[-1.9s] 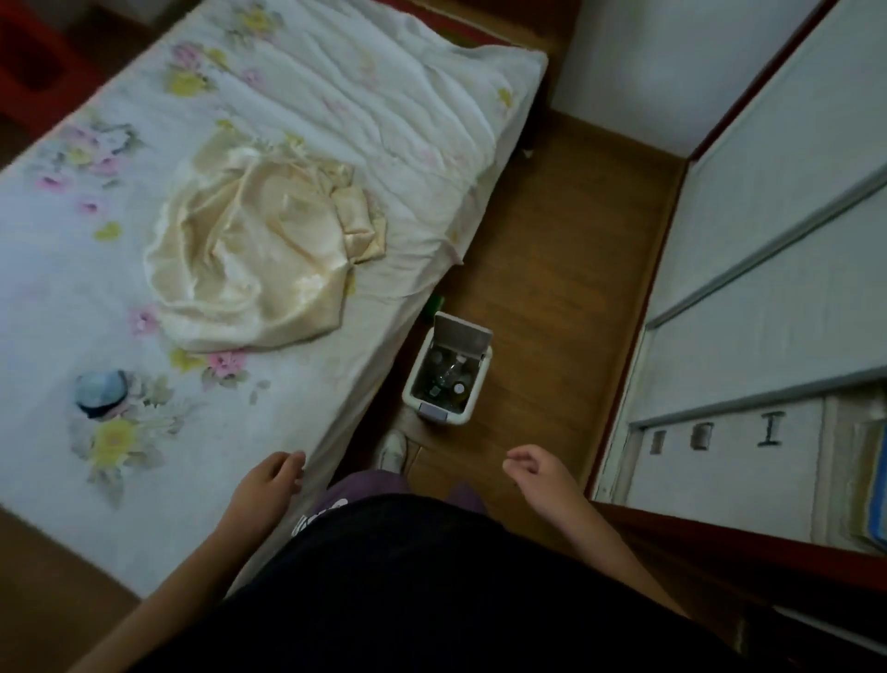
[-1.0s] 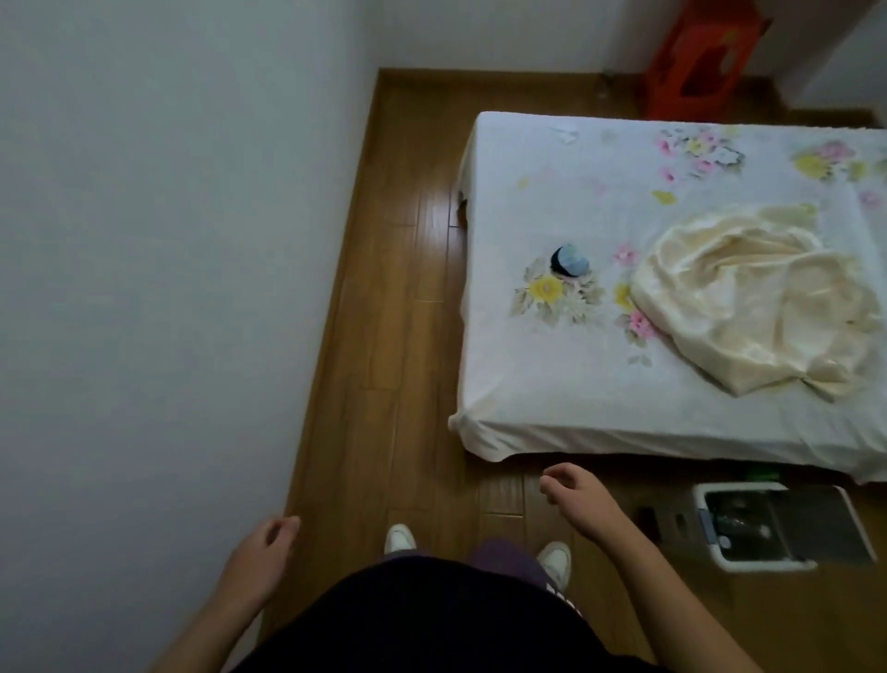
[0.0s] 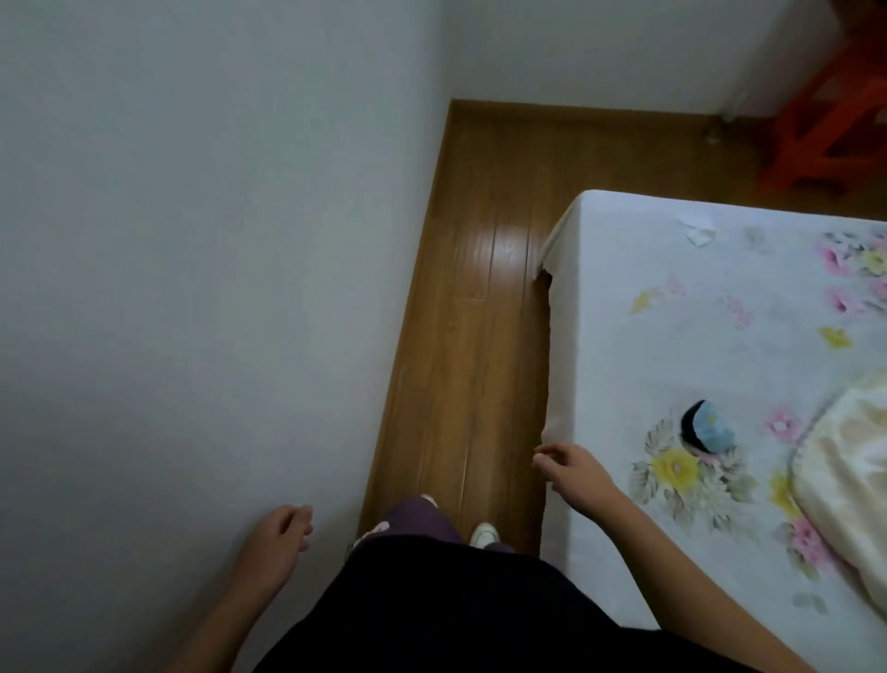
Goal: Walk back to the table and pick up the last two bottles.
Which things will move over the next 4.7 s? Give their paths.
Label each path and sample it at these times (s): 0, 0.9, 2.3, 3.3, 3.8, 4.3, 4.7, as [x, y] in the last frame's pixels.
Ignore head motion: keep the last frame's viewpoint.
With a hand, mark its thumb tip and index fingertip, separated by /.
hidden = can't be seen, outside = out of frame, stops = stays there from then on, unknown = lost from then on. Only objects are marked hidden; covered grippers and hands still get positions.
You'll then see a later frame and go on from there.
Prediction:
left hand: [307, 516]/[313, 533] [457, 142]/[456, 160] outside outside outside outside outside
right hand: [532, 457]/[531, 454] [603, 241]/[600, 245] [670, 65]/[664, 72] [797, 42]/[790, 42] outside outside outside

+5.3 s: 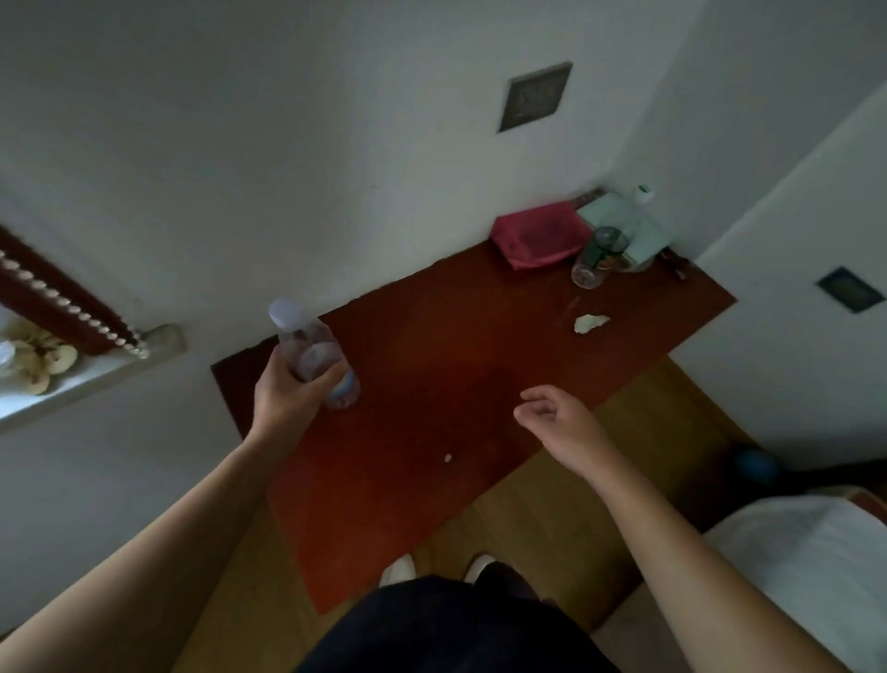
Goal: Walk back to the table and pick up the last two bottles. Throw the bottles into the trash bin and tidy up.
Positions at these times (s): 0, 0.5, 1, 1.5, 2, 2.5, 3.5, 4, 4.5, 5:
clear bottle with pale blue label: [317, 358] [424, 338] [410, 375] outside outside outside hidden hidden hidden hidden
clear bottle with green label: [606, 246] [606, 246] [574, 238] [381, 403] outside outside outside hidden hidden hidden
left hand: [346, 364]/[316, 346] [461, 341]/[432, 326] [455, 373]/[418, 361] [318, 666]/outside outside outside unknown
right hand: [515, 406]/[517, 395] [608, 278]/[631, 267] [585, 247]/[601, 231] [408, 445]/[394, 400] outside outside outside unknown

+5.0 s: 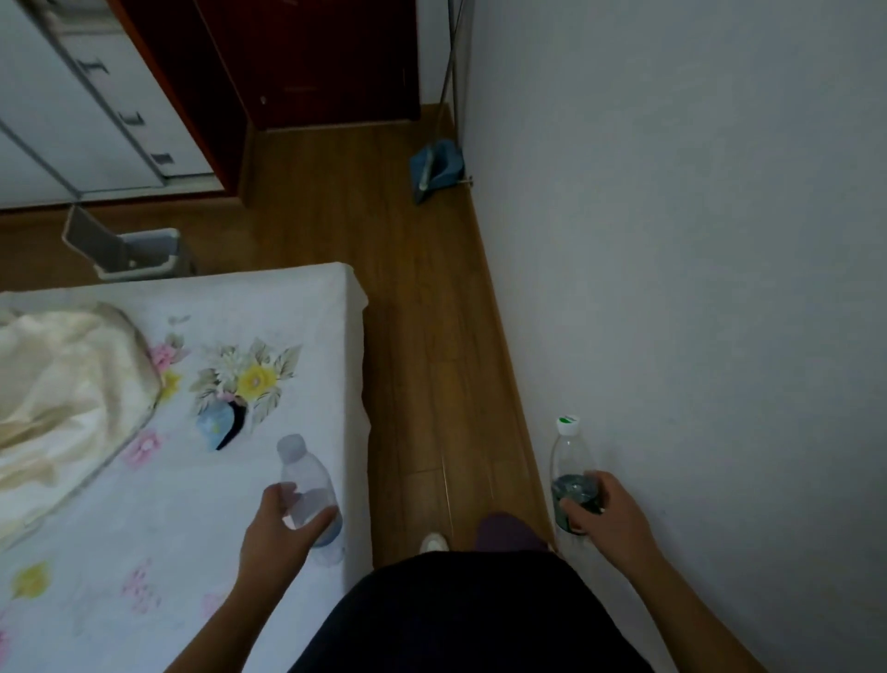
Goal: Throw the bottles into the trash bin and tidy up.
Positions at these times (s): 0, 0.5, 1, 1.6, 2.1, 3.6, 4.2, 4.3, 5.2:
clear bottle with pale blue label: [312, 500] [319, 306] [286, 243] [270, 90] [231, 119] [2, 116] [83, 219] [97, 230] [115, 238]
clear bottle with green label: [575, 486] [526, 308] [432, 167] [430, 104] [320, 63] [34, 103] [103, 207] [111, 217] [126, 238]
left hand: [338, 511]/[299, 494] [339, 318]/[310, 311] [309, 243]/[278, 252] [285, 94]/[266, 93] [253, 121]/[232, 131] [19, 111]/[0, 132] [98, 214]/[79, 230] [113, 227]/[92, 238] [142, 255]/[153, 261]
right hand: [561, 509]/[575, 486] [514, 316]/[524, 304] [422, 164]/[429, 155] [420, 101]/[426, 93] [315, 56]/[312, 55] [31, 88]/[22, 100] [97, 199]/[92, 204] [108, 211]/[102, 214] [126, 232]/[117, 235]

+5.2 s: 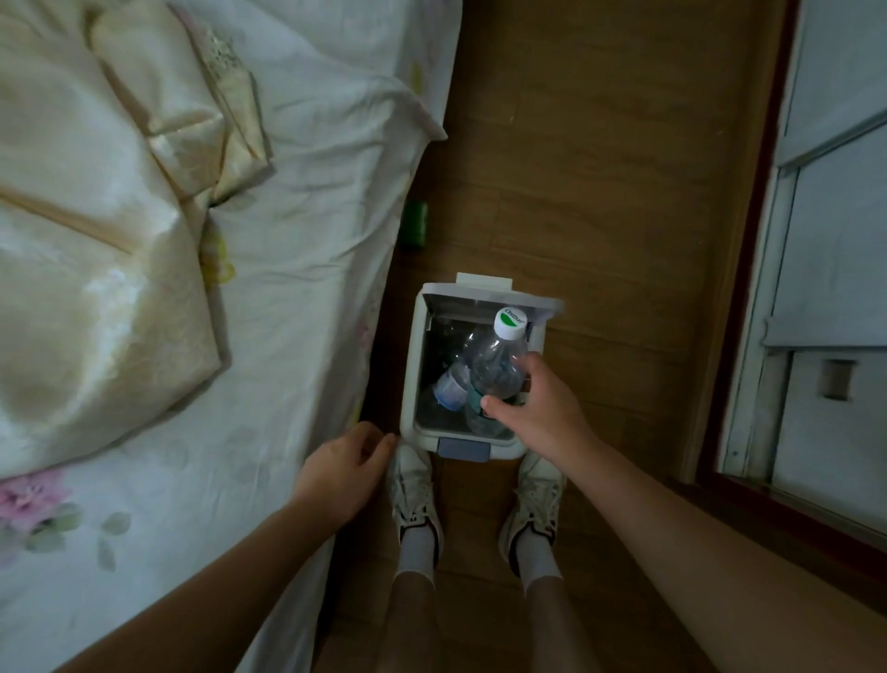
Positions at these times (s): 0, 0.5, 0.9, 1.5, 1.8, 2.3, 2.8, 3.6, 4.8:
clear bottle with pale blue label: [460, 377] [460, 377] [460, 377] [460, 377] [460, 377] [472, 365] [468, 361] [439, 360] [439, 360]
clear bottle with green label: [498, 372] [483, 383] [482, 405] [482, 405] [482, 405] [482, 405] [482, 405] [448, 395] [504, 372]
left hand: [392, 435]/[389, 443] [388, 441]/[384, 446] [367, 436]/[364, 443] [335, 470]/[336, 473] [358, 472]/[358, 475] [366, 443]/[367, 446] [386, 442]/[384, 445] [365, 466]/[365, 469] [393, 449]/[392, 453]
right hand: [484, 398]/[503, 361] [481, 400]/[501, 377] [507, 387]/[512, 354] [477, 391]/[494, 356] [455, 381]/[482, 355] [479, 356]/[509, 327] [480, 358]/[499, 321] [416, 406]/[441, 375] [509, 373]/[511, 342]

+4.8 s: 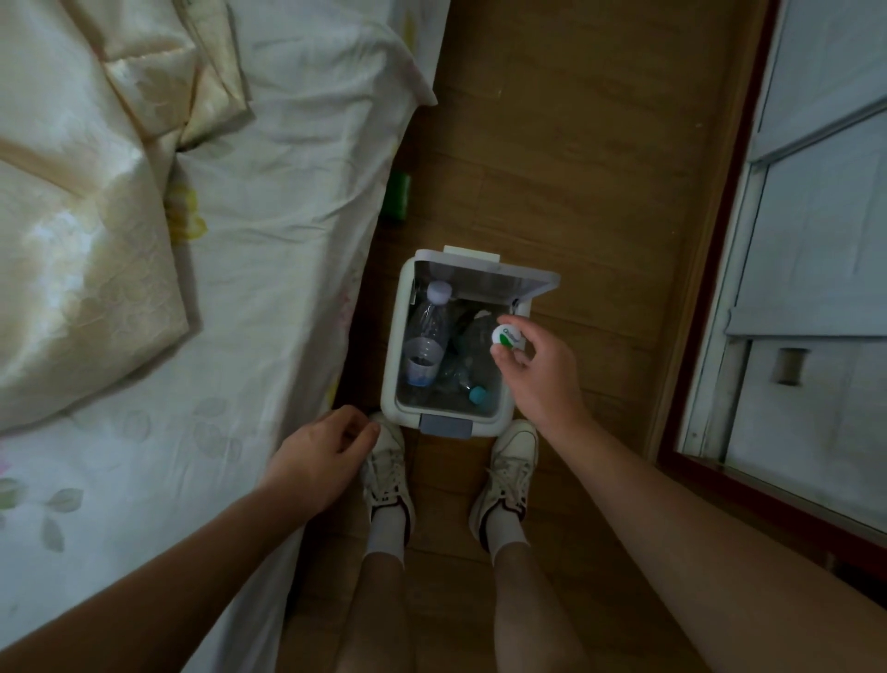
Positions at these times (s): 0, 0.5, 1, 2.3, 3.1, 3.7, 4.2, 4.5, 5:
clear bottle with pale blue label: [428, 337] [428, 337] [425, 361] [443, 410] stops
clear bottle with green label: [488, 350] [468, 357] [476, 400] [476, 400] [476, 400] [476, 400] [476, 400] [483, 403] [481, 377]
left hand: [376, 423]/[374, 428] [372, 427]/[369, 431] [344, 460]/[344, 465] [362, 473]/[359, 483] [335, 518]/[336, 526] [361, 515]/[360, 520] [347, 510]/[347, 514] [367, 500]/[367, 503] [361, 500]/[361, 505]
right hand: [496, 349]/[499, 318] [453, 335]/[462, 305] [442, 351]/[444, 315] [463, 365]/[458, 341] [477, 433]/[473, 402] [465, 463]/[465, 409] [516, 420]/[540, 385] [484, 418]/[493, 388] [487, 387]/[495, 359]

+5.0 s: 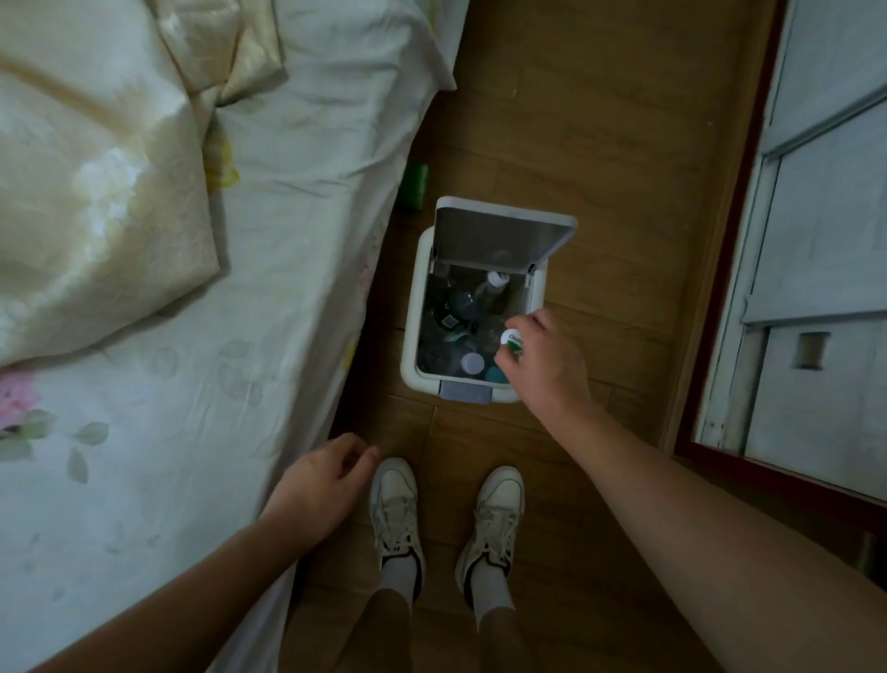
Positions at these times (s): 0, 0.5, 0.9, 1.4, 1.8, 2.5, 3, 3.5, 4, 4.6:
clear bottle with green label: [496, 336] [480, 314] [469, 328] [489, 302] [481, 318] [466, 340] [465, 327] [475, 326] hidden hidden
left hand: [376, 447]/[376, 456] [371, 441]/[372, 447] [371, 437]/[372, 443] [392, 436]/[391, 442] [395, 426]/[394, 432] [389, 424]/[388, 430] [391, 432]/[389, 441] [373, 442]/[374, 451] [371, 476]/[370, 485] [384, 470]/[380, 484]
right hand: [502, 345]/[510, 320] [485, 304]/[488, 289] [489, 331]/[490, 307] [518, 324]/[529, 306] [502, 346]/[513, 323] [480, 346]/[490, 332] [462, 339]/[478, 306] [510, 209]/[512, 159] [478, 388]/[472, 366] [452, 363]/[472, 356]

